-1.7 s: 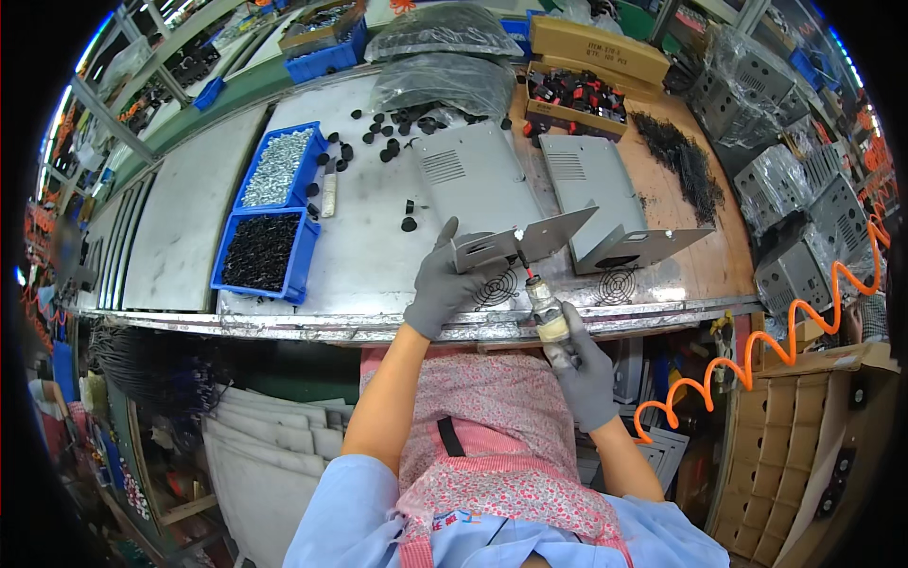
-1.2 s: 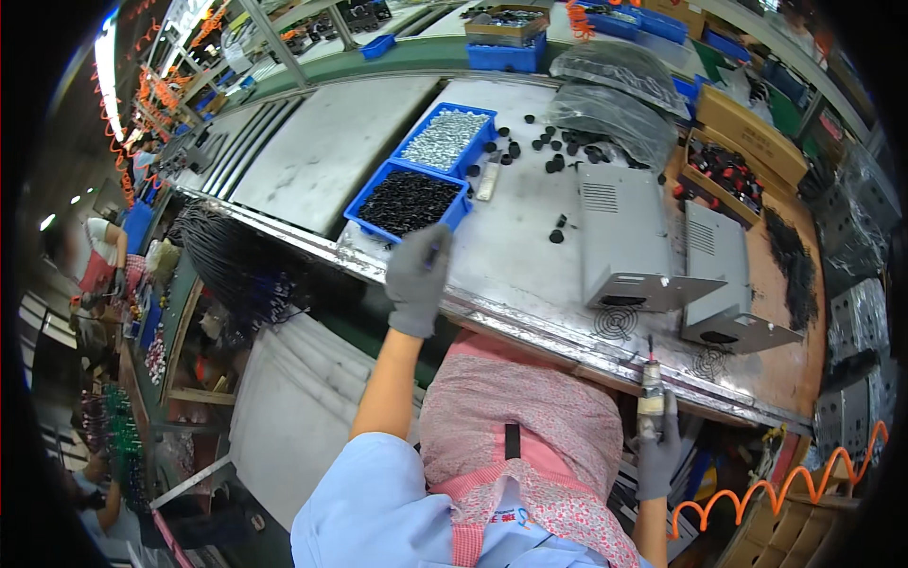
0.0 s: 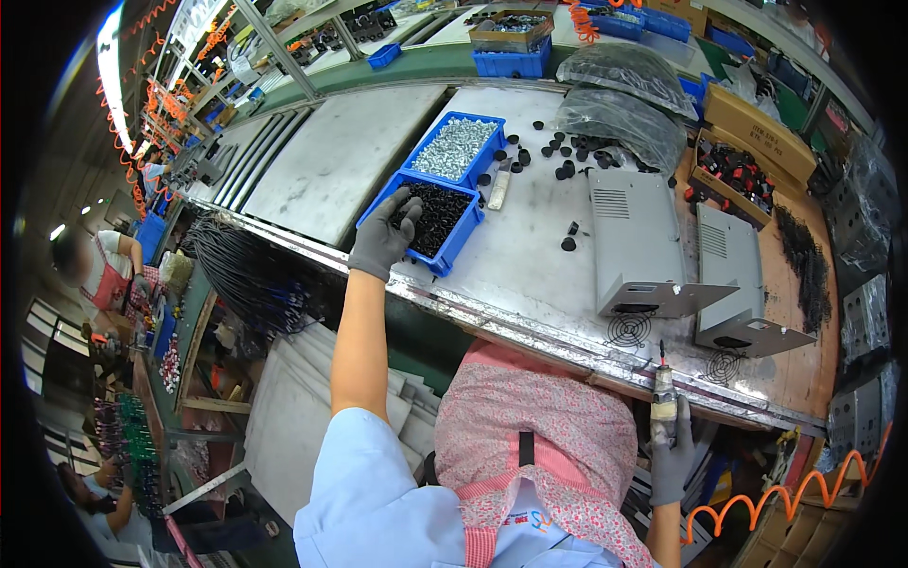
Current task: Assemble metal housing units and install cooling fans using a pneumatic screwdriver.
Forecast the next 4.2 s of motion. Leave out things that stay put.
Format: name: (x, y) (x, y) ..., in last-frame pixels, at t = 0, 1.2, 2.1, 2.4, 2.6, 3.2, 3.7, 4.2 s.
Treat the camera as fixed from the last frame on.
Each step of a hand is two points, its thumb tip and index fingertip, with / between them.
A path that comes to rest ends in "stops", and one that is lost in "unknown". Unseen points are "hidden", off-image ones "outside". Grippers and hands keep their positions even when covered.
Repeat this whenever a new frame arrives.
pneumatic screwdriver: (664, 409) (617, 427) (614, 430) (652, 418) (656, 414) (652, 414) (657, 399) (671, 413)
round wire fan grille: (629, 331) (629, 331) (629, 331) (629, 331) (628, 328) (628, 328) (632, 315) (647, 332)
handful of black screws: (407, 216) (591, 356) (594, 360) hidden hidden hidden hidden hidden
left hand: (387, 193)/(404, 193) (590, 329)/(605, 336) (600, 339)/(603, 344) (592, 322)/(583, 313) (609, 332)/(592, 323) (603, 334)/(596, 327) (603, 325)/(599, 317) (651, 323)/(653, 315)
right hand: (659, 431)/(682, 396) (610, 457)/(638, 411) (620, 452)/(628, 413) (650, 444)/(670, 405) (654, 439)/(674, 402) (650, 436)/(671, 400) (656, 426)/(675, 389) (667, 437)/(687, 401)

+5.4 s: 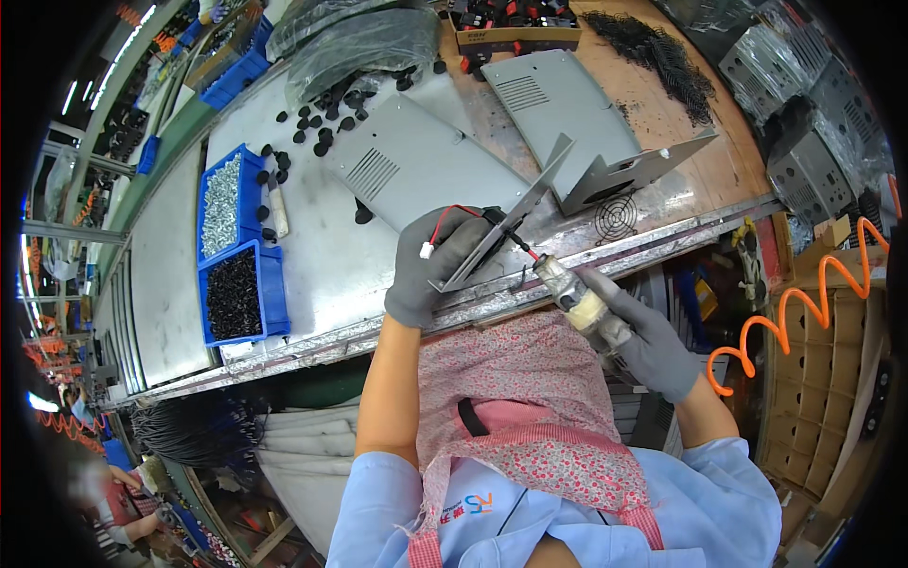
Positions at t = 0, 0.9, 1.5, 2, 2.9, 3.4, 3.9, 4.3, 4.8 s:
pneumatic screwdriver: (585, 308) (579, 331) (525, 365) (526, 375) (560, 357) (548, 348) (537, 343) (532, 351) (524, 347)
handful of black screws: hidden (375, 266) (436, 326) (445, 328) hidden hidden hidden hidden hidden
left hand: (486, 241)/(483, 228) (347, 254)/(367, 233) (413, 306)/(431, 283) (420, 319)/(443, 288) (479, 287)/(464, 226) (484, 281)/(470, 222) (479, 276)/(457, 220) (480, 265)/(462, 236) (478, 265)/(460, 233)
right hand: (603, 323)/(585, 274) (595, 349)/(581, 297) (539, 386)/(524, 331) (555, 371)/(522, 340) (584, 378)/(567, 325) (568, 372)/(552, 318) (558, 365)/(542, 310) (565, 360)/(534, 316) (563, 351)/(525, 315)

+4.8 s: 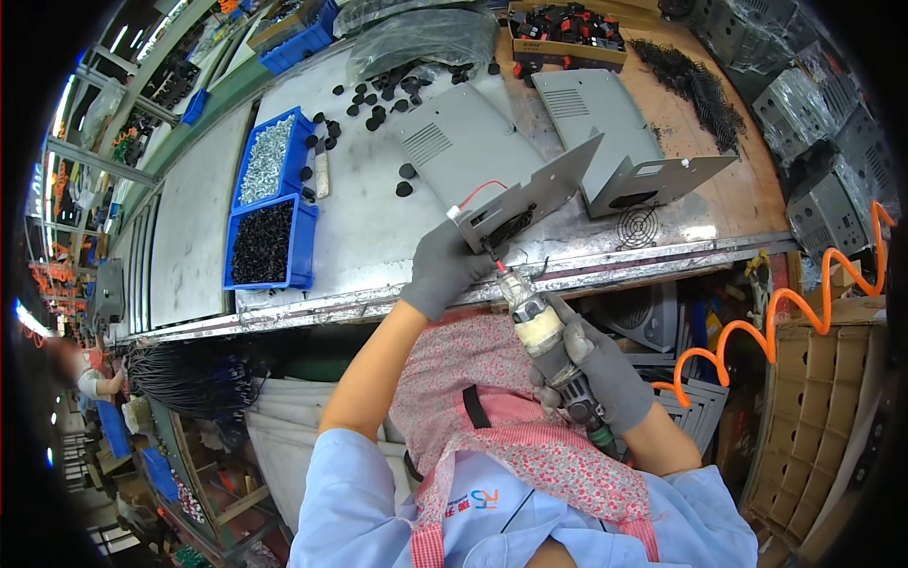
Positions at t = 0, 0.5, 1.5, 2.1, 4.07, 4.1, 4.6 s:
pneumatic screwdriver: (539, 329) (542, 349) (530, 361) (535, 361) (545, 361) (544, 362) (512, 378)
handful of black screws: hidden (429, 282) (460, 306) (469, 306) hidden hidden (439, 339)
left hand: (506, 251)/(493, 221) (407, 257)/(435, 243) (444, 283)/(464, 284) (464, 285)/(474, 286) (416, 318)/(404, 322) (415, 319)/(403, 326) (421, 320)/(440, 309)
right hand: (577, 332)/(543, 303) (557, 371)/(548, 315) (544, 387)/(536, 332) (553, 382)/(540, 334) (556, 383)/(549, 335) (557, 382)/(550, 334) (526, 403)/(515, 350)

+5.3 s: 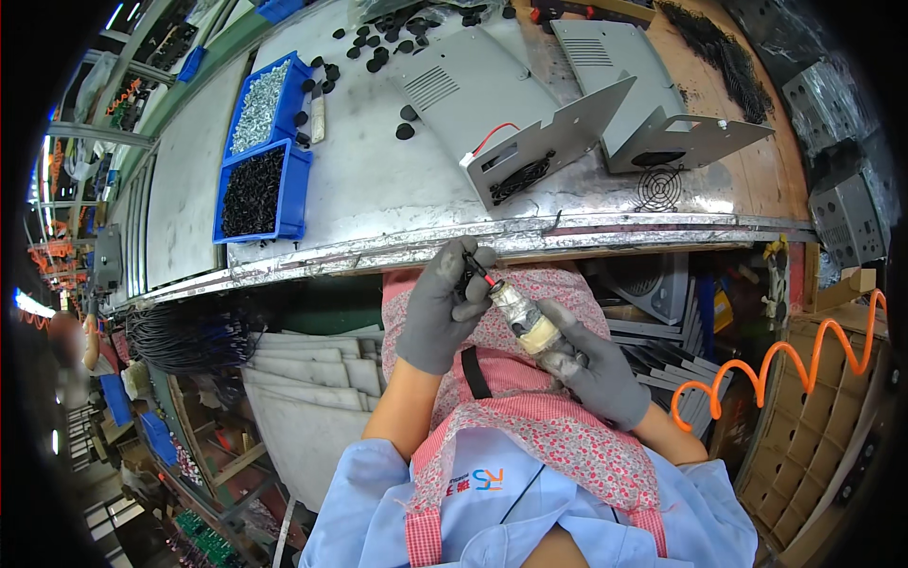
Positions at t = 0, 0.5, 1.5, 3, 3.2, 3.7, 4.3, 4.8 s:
pneumatic screwdriver: (536, 332) (572, 304) (585, 260) (583, 308) (578, 309) (599, 305) (687, 279) (682, 276)
gray metal housing with fan: (494, 111) (494, 111) (490, 107) (438, 102) stops
round wire fan grille: (521, 179) (521, 179) (514, 181) (414, 166) stops
handful of black screws: (465, 277) hidden hidden (493, 246) hidden hidden hidden hidden
left hand: (445, 248)/(471, 243) (426, 235)/(471, 223) (510, 204)/(496, 186) (492, 204)/(514, 211) (501, 198)/(519, 214) (540, 189)/(554, 204) (623, 194)/(607, 182) (629, 192)/(612, 187)
right hand: (551, 362)/(544, 304) (587, 325)/(577, 276) (603, 269)/(594, 239) (597, 337)/(593, 280) (593, 337)/(590, 276) (612, 330)/(607, 278) (695, 296)/(702, 259) (691, 295)/(695, 257)

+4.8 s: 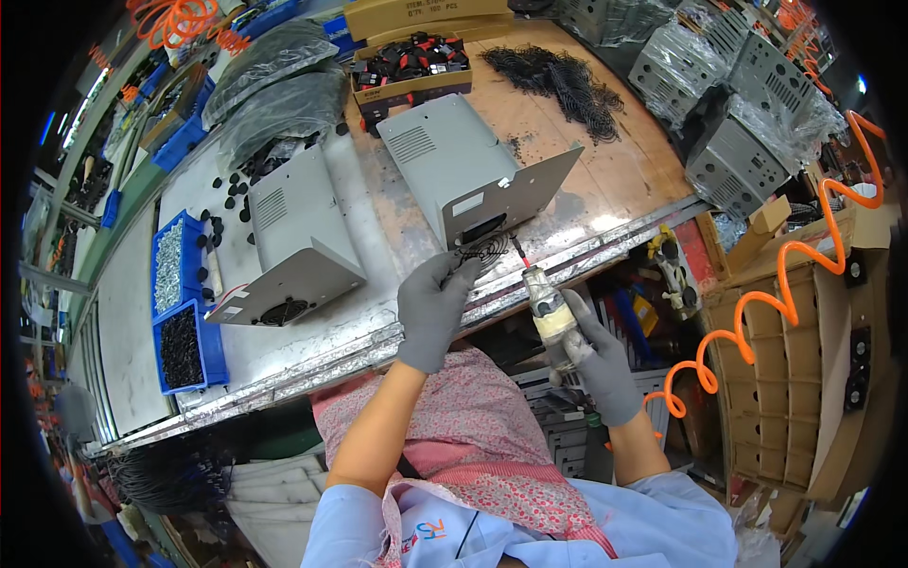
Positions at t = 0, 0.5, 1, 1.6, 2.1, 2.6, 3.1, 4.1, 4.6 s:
pneumatic screwdriver: (553, 321) (555, 308) (559, 298) (564, 316) (588, 344) (572, 335) (560, 330) (503, 374) (494, 372)
gray metal housing with fan: (463, 169) (463, 169) (457, 168) (454, 189) (454, 201) stops
round wire fan grille: (485, 250) (484, 233) (487, 226) (490, 250) (488, 255) (485, 260) (483, 266) (487, 259) (487, 259)
left hand: (475, 266)/(464, 266) (472, 267)/(466, 253) (477, 193)/(484, 182) (494, 229)/(500, 225) (502, 246)/(506, 246) (497, 247)/(502, 244) (477, 238)/(490, 233) (399, 294)/(419, 273) (403, 296)/(425, 288)
right hand: (566, 337)/(566, 295) (565, 323)/(566, 282) (570, 317)/(573, 273) (580, 328)/(574, 286) (591, 358)/(598, 320) (603, 334)/(584, 308) (585, 328)/(565, 302) (523, 390)/(507, 344) (514, 391)/(500, 345)

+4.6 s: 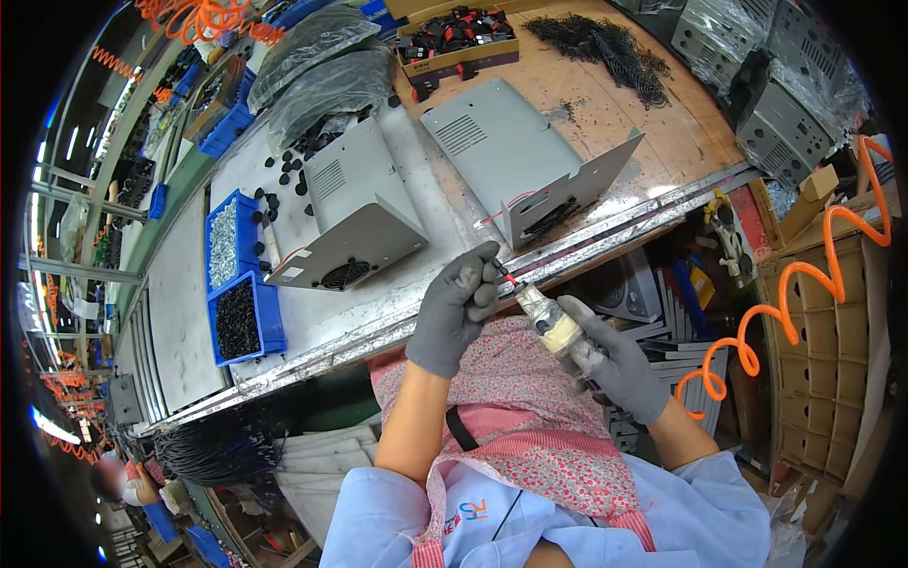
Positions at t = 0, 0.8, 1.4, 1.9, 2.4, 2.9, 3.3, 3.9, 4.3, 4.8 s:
pneumatic screwdriver: (558, 332) (561, 339) (560, 276) (553, 298) (589, 326) (587, 324) (582, 323) (570, 333) (561, 335) (550, 340)
handful of black screws: hidden hidden hidden hidden hidden hidden hidden (468, 258) (468, 288) (474, 292)
left hand: (467, 254)/(488, 248) (488, 254)/(503, 259) (528, 257)/(536, 202) (541, 250)/(537, 200) (532, 255)/(527, 215) (534, 254)/(523, 225) (535, 251)/(522, 225) (438, 232)/(472, 224) (458, 250)/(484, 252) (470, 250)/(497, 259)
right hand: (577, 351)/(563, 305) (581, 357)/(563, 313) (578, 295)/(569, 250) (570, 326)/(560, 272) (598, 353)/(598, 302) (599, 350)/(596, 304) (635, 318)/(582, 343) (585, 348)/(572, 320) (575, 354)/(566, 318) (563, 355)/(553, 323)

